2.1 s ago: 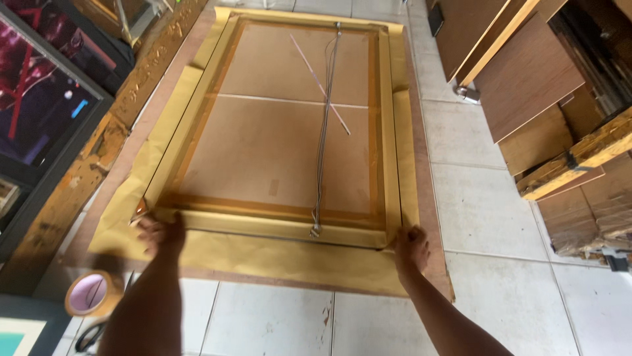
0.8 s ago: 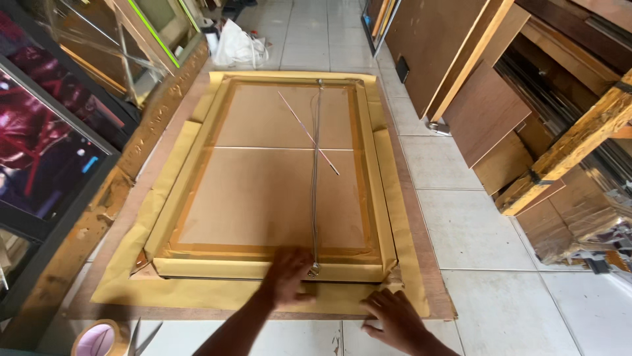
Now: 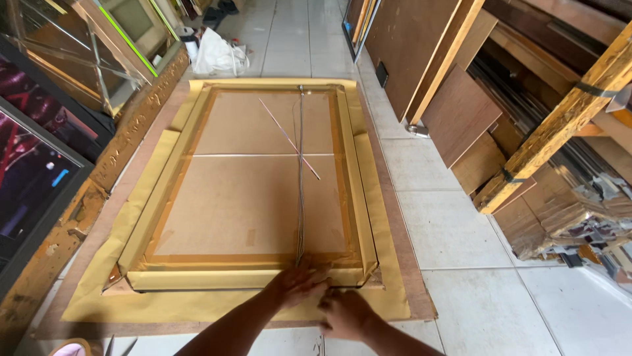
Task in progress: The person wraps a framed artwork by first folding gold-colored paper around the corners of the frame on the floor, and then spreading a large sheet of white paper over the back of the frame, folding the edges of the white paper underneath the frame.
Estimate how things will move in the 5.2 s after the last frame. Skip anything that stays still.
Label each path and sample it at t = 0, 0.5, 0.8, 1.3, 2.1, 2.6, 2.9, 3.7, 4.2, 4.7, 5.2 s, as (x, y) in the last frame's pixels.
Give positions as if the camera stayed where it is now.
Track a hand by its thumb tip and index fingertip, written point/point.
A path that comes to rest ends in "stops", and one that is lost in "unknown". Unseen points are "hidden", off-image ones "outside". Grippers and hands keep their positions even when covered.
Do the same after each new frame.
large framed artwork with brown backing: (259, 168) (263, 169) (262, 168) (260, 169) (254, 169) (254, 171) (256, 168) (256, 167) (268, 156) (285, 152) (285, 152)
gold wrapping paper sheet: (232, 306) (231, 310) (230, 310) (255, 307) (250, 312) (235, 313) (232, 309) (267, 308) stops
left hand: (302, 292)/(330, 283) (301, 289)/(328, 290) (303, 289)/(325, 290) (190, 286)/(184, 291) (136, 305)/(107, 299) (133, 308)/(105, 304) (134, 313)/(103, 315) (250, 297)/(234, 270) (252, 293)/(232, 268) outside outside
right hand: (323, 322)/(326, 316) (329, 345)/(324, 313) (329, 345)/(324, 317) (383, 265)/(381, 263) (338, 269)/(341, 245) (236, 292)/(218, 271) (235, 281)/(217, 279) (330, 297)/(330, 267) (361, 291)/(365, 260) (329, 276)/(331, 263) outside

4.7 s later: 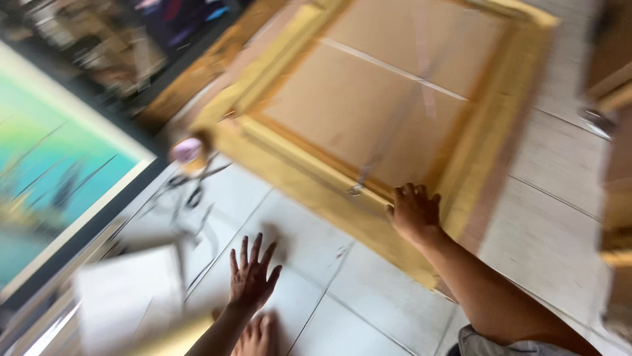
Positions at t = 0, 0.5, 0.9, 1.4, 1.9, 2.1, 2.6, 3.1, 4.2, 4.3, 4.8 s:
large white paper sheet: (130, 300) (121, 320) (107, 336) (189, 179) (351, 223) (341, 186) (334, 239) (386, 197) (425, 197) (444, 197) (482, 181)
left hand: (279, 267)/(273, 241) (233, 342)/(199, 340) (223, 349)/outside (213, 215)/(178, 195) (253, 158)/(263, 158) (220, 133)/(225, 144) (331, 89)/(303, 119) (305, 106)/(299, 99) (386, 77)/(370, 85) (382, 71)/(376, 71) (496, 79)/(494, 81)
right hand: (387, 207)/(396, 200) (172, 312)/(180, 300) (148, 301)/(166, 296) (205, 166)/(224, 162) (434, 131)/(409, 143) (466, 157)/(470, 155) (385, 161)/(381, 155) (515, 162)/(543, 153) (518, 103)/(517, 100) (533, 97)/(531, 92) (526, 67)/(484, 82)

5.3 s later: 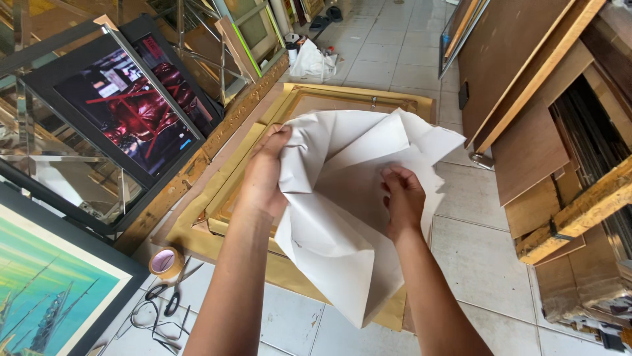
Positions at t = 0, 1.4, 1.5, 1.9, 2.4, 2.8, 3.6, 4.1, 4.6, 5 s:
large white paper sheet: (351, 203) (245, 233) (254, 238) (260, 209) (305, 202) (292, 214) (313, 235) (319, 246) (288, 190) (277, 145)
left hand: (288, 136)/(290, 135) (193, 266)/(196, 265) (191, 273)/(196, 262) (229, 221)/(223, 217) (198, 217)/(192, 216) (279, 197)/(276, 195) (185, 298)/(187, 296) (304, 221)/(265, 168) (256, 58)/(257, 37) outside
right hand: (382, 171)/(387, 168) (352, 233)/(364, 235) (354, 215)/(343, 224) (313, 204)/(319, 207) (397, 161)/(392, 163) (305, 203)/(295, 209) (451, 175)/(434, 168) (341, 168)/(339, 165) (349, 202)/(364, 183) (357, 114)/(360, 115)

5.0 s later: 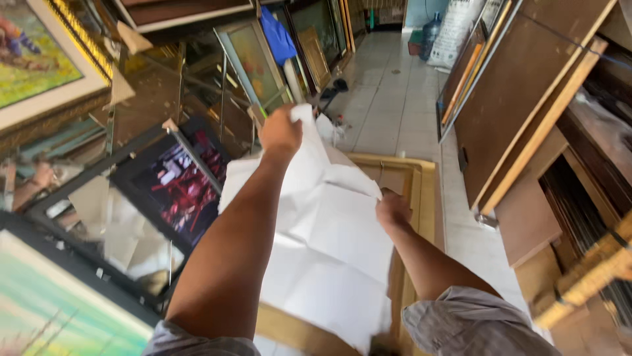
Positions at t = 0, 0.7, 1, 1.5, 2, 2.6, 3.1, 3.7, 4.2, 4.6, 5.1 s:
large white paper sheet: (318, 232) (356, 117) (359, 77) (358, 65) (374, 73) outside (359, 39) (373, 125) (364, 169) (350, 213) (356, 244)
left hand: (298, 123)/(297, 112) (285, 31)/(281, 38) outside outside/(282, 5) outside outside (265, 16)/(272, 14) (299, 131)/(310, 128) (288, 198)/(306, 187) (274, 252)/(291, 235) (273, 303)/(274, 273)
right hand: (377, 202)/(379, 200) (402, 68)/(405, 71) (410, 45)/(428, 39) outside/(428, 1) (446, 3)/(454, 6) outside (439, 0)/(422, 16) (404, 129)/(386, 126) (387, 210)/(373, 199) (370, 272)/(358, 257) (344, 323)/(350, 294)

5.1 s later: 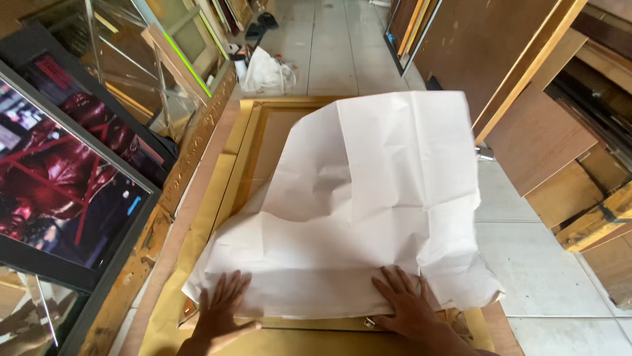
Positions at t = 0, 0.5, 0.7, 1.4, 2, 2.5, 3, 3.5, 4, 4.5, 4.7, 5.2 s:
large white paper sheet: (365, 208) (368, 209) (367, 211) (360, 217) (364, 213) (357, 209) (339, 223) (337, 214) (334, 231) (335, 236) (334, 235) (325, 232)
left hand: (259, 323)/(248, 278) (256, 302)/(252, 278) (253, 302)/(249, 280) (247, 217)/(244, 224) (269, 213)/(266, 216) (256, 168)/(249, 172) (201, 171)/(193, 174) (328, 275)/(317, 248) (313, 313)/(302, 278) (317, 342)/(305, 290) (288, 328)/(281, 287) (243, 300)/(233, 271)
right hand: (377, 324)/(372, 280) (370, 295)/(372, 271) (374, 297)/(374, 274) (455, 182)/(458, 190) (446, 185)/(450, 185) (465, 176)/(473, 180) (477, 197)/(498, 212) (361, 271)/(355, 250) (359, 298)/(361, 270) outside/(347, 318) (385, 313)/(380, 284) (436, 259)/(442, 243)

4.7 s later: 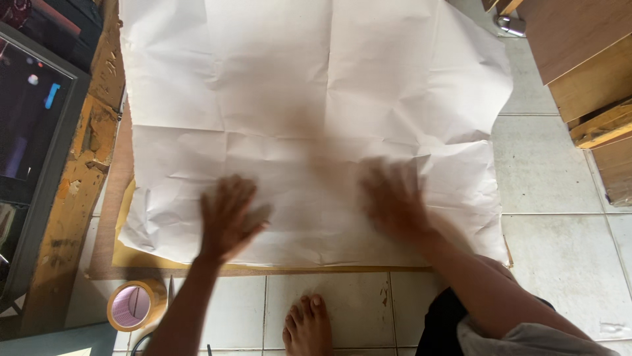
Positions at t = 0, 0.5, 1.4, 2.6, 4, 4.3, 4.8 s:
large white paper sheet: (316, 127) (306, 123) (313, 125) (321, 129) (320, 135) (317, 134) (333, 130)
left hand: (267, 226)/(256, 187) (214, 201)/(198, 170) (213, 234)/(216, 203) (279, 224)/(269, 229) (246, 215)/(250, 235) (245, 224)/(252, 233) (233, 210)/(203, 189)
right hand: (370, 210)/(367, 181) (432, 153)/(440, 136) (335, 235)/(321, 211) (452, 179)/(462, 170) (452, 187)/(453, 182) (450, 190)/(451, 188) (443, 185)/(447, 181)

